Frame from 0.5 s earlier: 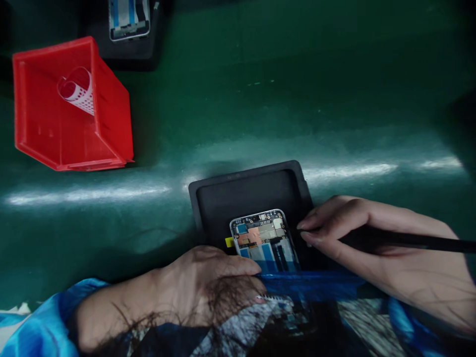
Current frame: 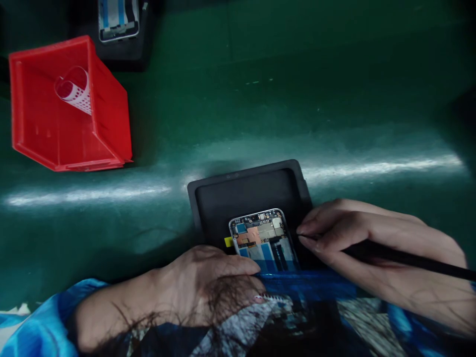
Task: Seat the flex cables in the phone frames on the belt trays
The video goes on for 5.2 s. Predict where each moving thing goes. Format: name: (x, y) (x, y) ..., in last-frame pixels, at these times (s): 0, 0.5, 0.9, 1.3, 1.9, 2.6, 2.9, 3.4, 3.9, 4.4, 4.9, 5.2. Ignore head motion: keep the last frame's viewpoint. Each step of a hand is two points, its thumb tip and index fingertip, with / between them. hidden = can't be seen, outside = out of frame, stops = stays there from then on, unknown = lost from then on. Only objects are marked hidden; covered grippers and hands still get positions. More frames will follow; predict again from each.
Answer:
black tweezers: (394, 256) (394, 249) (396, 249) (406, 242) (406, 251) (408, 246) (405, 244) (403, 247) outside (326, 329) (311, 317) (312, 324)
blue film and white sticker sheets: (271, 305) (272, 305) (271, 304) (266, 307) (264, 303) (262, 300) (261, 300) (262, 303) (263, 304) (258, 307) stops
left hand: (261, 292)/(263, 289) (261, 296)/(262, 292) (262, 295)/(263, 287) (257, 293)/(261, 283) (246, 297)/(255, 283) (250, 291)/(250, 283) (253, 292)/(256, 285) (258, 294)/(255, 287) (261, 294)/(259, 285) (267, 296)/(260, 284) stops
right hand: (304, 240)/(329, 262) (301, 241)/(329, 262) (301, 239)/(326, 261) (301, 234)/(327, 254) (300, 234)/(326, 259) (302, 234)/(331, 258) (302, 235)/(331, 258) (301, 235)/(330, 259) (345, 255)/(394, 285) (339, 328)/(313, 354) (316, 327)/(296, 356) (307, 339)/outside

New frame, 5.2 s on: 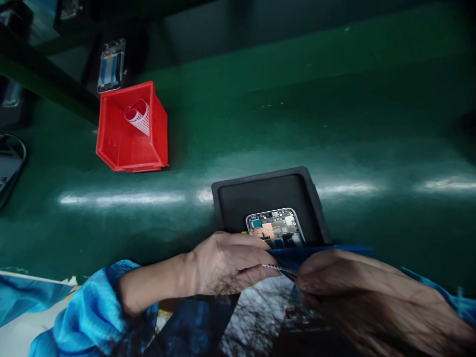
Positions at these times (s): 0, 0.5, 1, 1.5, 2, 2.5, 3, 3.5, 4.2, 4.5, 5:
black tweezers: (320, 293) (320, 292) (411, 269) (380, 216) (378, 220) (379, 230) outside hidden hidden hidden hidden
black tray with phone frame: (273, 233) (273, 233) (273, 233) (273, 233) (273, 233) (273, 233) (273, 233) (254, 132) (235, 32) stops
black tray with phone frame: outside outside outside outside outside outside outside outside outside outside (256, 221)
blue film and white sticker sheets: (271, 284) (272, 283) (274, 281) (278, 281) (278, 281) (277, 281) (285, 282) (277, 257) (270, 244) (279, 266) (289, 323)
left hand: (280, 275)/(276, 270) (280, 273)/(277, 270) (275, 274)/(274, 269) (262, 276)/(271, 274) (267, 275)/(276, 272) (263, 274)/(272, 272) (272, 265)/(273, 264) (262, 257)/(253, 240) (255, 245)/(250, 234) (262, 261)/(254, 252) (274, 303)/(278, 302)
right hand: (317, 310)/(310, 319) (338, 307)/(308, 300) (314, 254)/(347, 272) (304, 209)/(322, 222) (305, 211)/(319, 225) (303, 214)/(319, 232) (346, 226)/(344, 224) unknown

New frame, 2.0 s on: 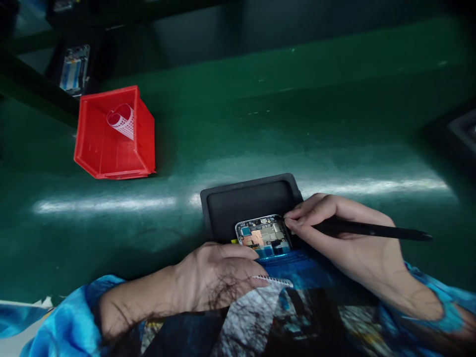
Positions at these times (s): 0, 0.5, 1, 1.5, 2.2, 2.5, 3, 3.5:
black tweezers: (358, 228) (361, 237) outside hidden hidden hidden hidden hidden
black tray with phone frame: (260, 238) (260, 238) (260, 238) (241, 137) (222, 42) stops
black tray with phone frame: (461, 137) (461, 137) (461, 137) (461, 137) (465, 140) (471, 162) (247, 226) (251, 237)
blue film and white sticker sheets: (268, 292) (268, 291) (275, 293) (266, 268) (260, 252) (269, 275) (279, 338) (265, 308)
left hand: (257, 285)/(266, 282) (253, 284)/(262, 282) (262, 276)/(263, 274) (251, 269)/(243, 249) (245, 254)/(240, 242) (251, 272)/(245, 262) (265, 317)/(269, 315) (264, 294)/(268, 289)
right hand: (292, 218)/(306, 233) (290, 222)/(305, 240) (330, 235)/(328, 233) unknown

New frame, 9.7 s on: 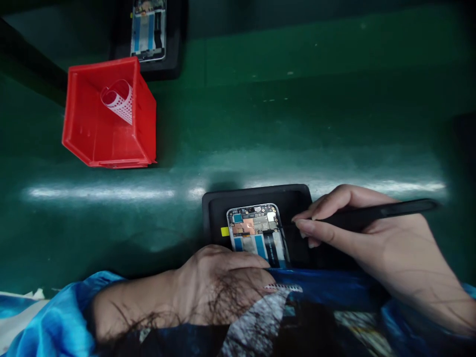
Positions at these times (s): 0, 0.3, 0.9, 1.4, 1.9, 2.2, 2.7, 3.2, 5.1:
black tweezers: (364, 213) (362, 211) (364, 212) (366, 214) (370, 220) (365, 224) (336, 199) (393, 239) (405, 356)
blue film and white sticker sheets: (277, 297) (278, 298) (277, 297) (277, 298) (277, 298) (277, 299) (278, 302) (276, 301) (270, 307)
right hand: (294, 219)/(315, 224) (290, 215)/(311, 221) (291, 216)/(309, 220) (290, 218)/(308, 220) (289, 222)/(306, 221) (287, 225)/(298, 223) (283, 228)/(291, 218) (307, 229)/(327, 236) (347, 306)/(343, 343)

